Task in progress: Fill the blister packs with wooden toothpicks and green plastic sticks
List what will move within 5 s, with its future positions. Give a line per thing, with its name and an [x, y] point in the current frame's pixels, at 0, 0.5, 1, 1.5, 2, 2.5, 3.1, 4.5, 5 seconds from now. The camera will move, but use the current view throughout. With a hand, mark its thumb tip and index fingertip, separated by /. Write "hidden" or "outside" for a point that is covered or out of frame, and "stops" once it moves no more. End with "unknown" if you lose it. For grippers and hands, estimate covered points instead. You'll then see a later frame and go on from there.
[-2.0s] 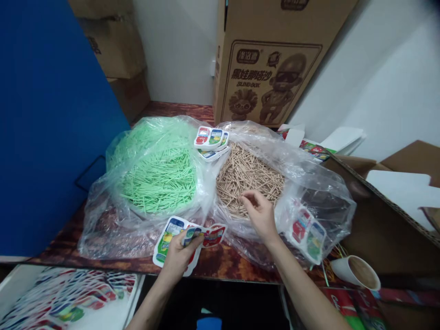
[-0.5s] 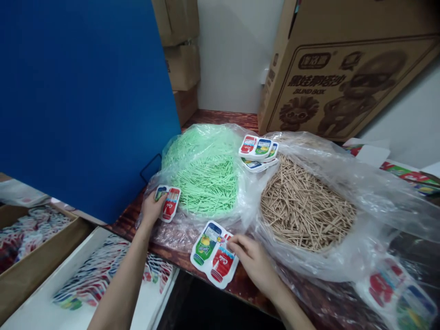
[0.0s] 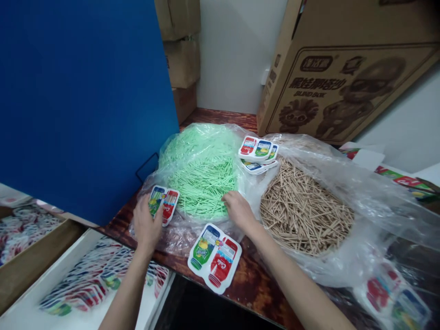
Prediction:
bunch of green plastic sticks: hidden hidden hidden [230, 186] [231, 181] [247, 213] [253, 257] [263, 271] [270, 267]
left hand: [162, 206]/[152, 193] [180, 223]/[177, 211] [184, 229]/[185, 223] [192, 231]/[193, 226] [196, 235]/[197, 231] [194, 238]/[196, 234] [244, 263]/[246, 241] [220, 249]/[220, 239] [216, 248]/[217, 243]
right hand: [228, 203]/[222, 204] [218, 205]/[216, 203] [222, 195]/[222, 196] [224, 181]/[225, 182] [224, 179]/[227, 175] [239, 209]/[238, 210] [247, 259]/[241, 260] [261, 258]/[257, 268] [262, 263]/[255, 263]

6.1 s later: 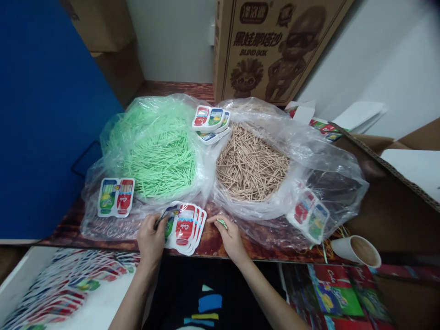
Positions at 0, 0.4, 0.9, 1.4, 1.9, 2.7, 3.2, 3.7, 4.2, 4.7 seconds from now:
green and red soda-print blister pack: [177, 226] [174, 227] [170, 223] [203, 243] [210, 229] [215, 229] [217, 230] [202, 227] [200, 232] [203, 233]
bunch of green plastic sticks: [222, 223] [223, 223] [223, 222] [214, 200] [206, 210] hidden hidden hidden hidden hidden
left hand: [165, 217]/[164, 221] [161, 218]/[159, 218] [161, 218]/[164, 212] [195, 225]/[200, 227] [199, 217]/[202, 215] [214, 227]/[213, 232] [222, 226]/[217, 227] [207, 223]/[204, 224] [205, 227]/[201, 228] [211, 228]/[206, 231]
right hand: [216, 221]/[208, 222] [216, 221]/[209, 223] [217, 220]/[211, 223] [213, 189]/[212, 193] [213, 216]/[206, 205] [222, 221]/[226, 231] [221, 213]/[228, 228] [259, 174]/[253, 180] [276, 172]/[275, 161] [272, 161]/[266, 158]

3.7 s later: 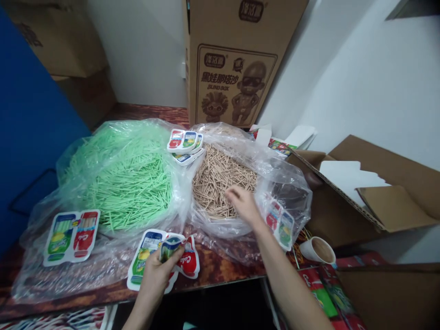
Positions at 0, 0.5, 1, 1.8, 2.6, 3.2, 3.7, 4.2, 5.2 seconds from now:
green and red soda-print blister pack: [179, 256] [177, 261] [181, 262] [180, 268] [177, 267] [167, 265] [169, 268] [197, 273] [160, 259]
bunch of wooden toothpicks: hidden hidden hidden [234, 163] [230, 186] [206, 232] [202, 242] [195, 244] [199, 247]
left hand: [184, 249]/[182, 251] [182, 255]/[179, 256] [188, 255]/[184, 259] [185, 262]/[184, 259] [182, 260]/[179, 260] [173, 256]/[171, 252] [172, 261]/[172, 256] [202, 270]/[204, 269] [163, 252]/[162, 248]
right hand: [230, 191]/[226, 197] [247, 187]/[246, 177] [243, 177]/[238, 174] [232, 163]/[234, 162] [226, 184]/[228, 183] [200, 233]/[197, 237] [195, 241]/[192, 250] [188, 248]/[188, 253] [193, 247]/[187, 253]

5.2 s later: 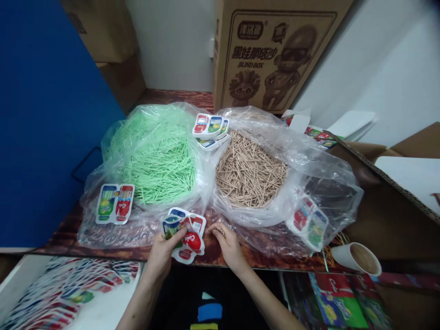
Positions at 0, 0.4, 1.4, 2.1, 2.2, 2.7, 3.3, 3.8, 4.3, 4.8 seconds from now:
green and red soda-print blister pack: [184, 234] [183, 232] [190, 233] [197, 236] [199, 237] [204, 240] [206, 241] [210, 236] [208, 235] [201, 225]
bunch of wooden toothpicks: [220, 230] [219, 230] [219, 231] [224, 215] [224, 215] [269, 180] [262, 180] [237, 202] [222, 212] [212, 216]
left hand: [187, 229]/[185, 225] [186, 229]/[185, 224] [194, 229]/[192, 226] [201, 233]/[199, 233] [204, 234]/[201, 233] [210, 235]/[206, 236] [212, 238]/[210, 235] [214, 234]/[210, 236] [213, 234]/[209, 230] [202, 224]/[201, 226]
right hand: [214, 229]/[208, 233] [214, 230]/[209, 234] [213, 229]/[209, 233] [217, 213]/[211, 217] [217, 214]/[212, 218] [264, 179]/[261, 182] [260, 182]/[257, 183] [236, 195]/[234, 190] [221, 202]/[220, 205] [218, 215]/[212, 208]

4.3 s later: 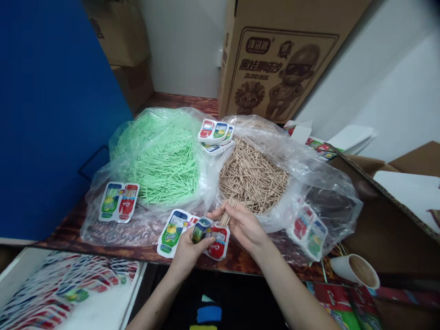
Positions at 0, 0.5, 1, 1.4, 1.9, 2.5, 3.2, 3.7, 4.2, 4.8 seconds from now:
green and red soda-print blister pack: [210, 238] [204, 227] [188, 230] [115, 207] [118, 201] stops
bunch of wooden toothpicks: [226, 215] [217, 218] hidden hidden hidden hidden hidden hidden hidden hidden
bunch of green plastic sticks: hidden hidden hidden hidden hidden hidden [187, 177] [194, 193] [204, 209] [216, 246]
left hand: [215, 237]/[211, 233] [206, 227]/[204, 228] [186, 228]/[184, 228] [115, 202]/[114, 201] [118, 196]/[113, 188] [134, 216]/[133, 210] [150, 218]/[152, 214] [166, 191]/[164, 182] [186, 190]/[188, 183] [208, 212]/[212, 204]
right hand: [225, 205]/[224, 209] [223, 218]/[217, 211] [217, 224]/[207, 219] [205, 228]/[202, 234] [190, 198]/[185, 201] [193, 169]/[187, 170] [176, 165]/[180, 165] [179, 185]/[185, 185] [188, 198]/[194, 200] [207, 249]/[211, 253]

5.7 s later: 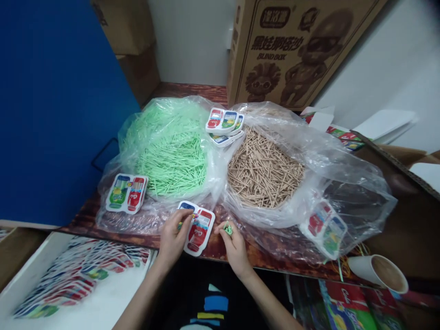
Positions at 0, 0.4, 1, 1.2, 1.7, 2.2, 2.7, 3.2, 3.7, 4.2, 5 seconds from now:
green and red soda-print blister pack: [193, 228] [192, 227] [188, 226] [185, 223] [180, 225] [183, 222] [186, 230] [191, 238] [206, 249] [203, 241] [213, 248]
bunch of green plastic sticks: [228, 229] [227, 226] [226, 232] [226, 230] [226, 229] [226, 229] [227, 229] [228, 228] [224, 199] [202, 163] [230, 211]
left hand: [190, 217]/[194, 215] [183, 218]/[178, 212] [175, 213]/[177, 215] [171, 212]/[174, 209] [174, 211]/[173, 214] [172, 212]/[170, 213] [176, 215]/[177, 213] [181, 222]/[183, 221] [198, 228]/[201, 229] [192, 224]/[195, 225] [204, 228]/[206, 229]
right hand: [222, 227]/[219, 231] [222, 226]/[217, 228] [219, 229]/[212, 229] [219, 229]/[212, 228] [220, 228]/[213, 226] [219, 228]/[213, 227] [219, 228]/[213, 226] [220, 226]/[214, 227] [218, 201]/[214, 198] [194, 166]/[194, 171] [223, 211]/[214, 210]

